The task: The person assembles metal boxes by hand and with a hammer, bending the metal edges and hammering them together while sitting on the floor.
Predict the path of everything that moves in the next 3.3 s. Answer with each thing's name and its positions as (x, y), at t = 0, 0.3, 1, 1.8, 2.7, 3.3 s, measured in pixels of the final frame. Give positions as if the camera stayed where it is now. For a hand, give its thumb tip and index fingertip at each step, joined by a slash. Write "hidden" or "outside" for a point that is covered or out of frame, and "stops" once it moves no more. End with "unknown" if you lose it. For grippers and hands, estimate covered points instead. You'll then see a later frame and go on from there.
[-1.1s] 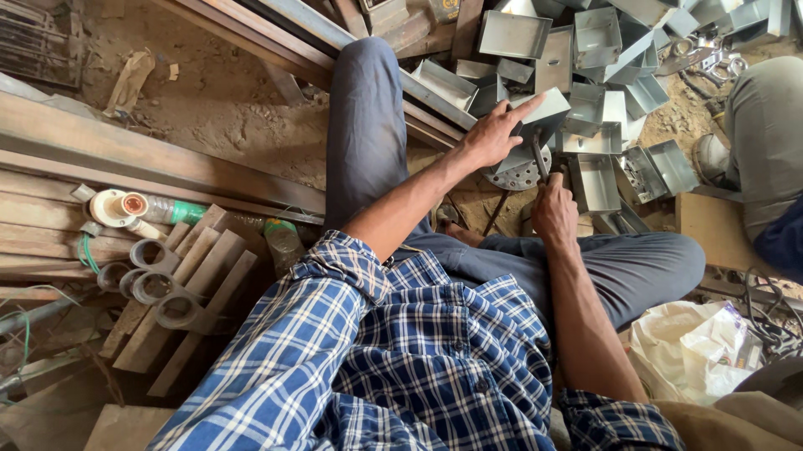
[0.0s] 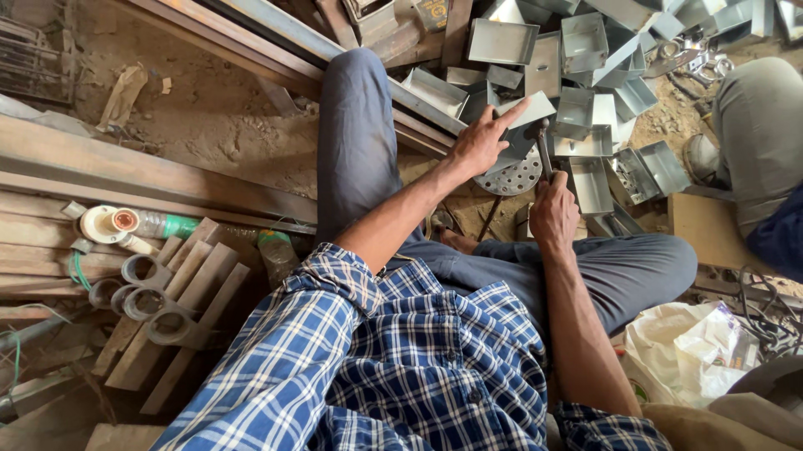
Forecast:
small hammer: (545, 153) (532, 172) (533, 157) (521, 174) stops
right hand: (542, 181)/(550, 184) (537, 195)/(548, 191) (535, 189)/(543, 189) (525, 195)/(534, 197) stops

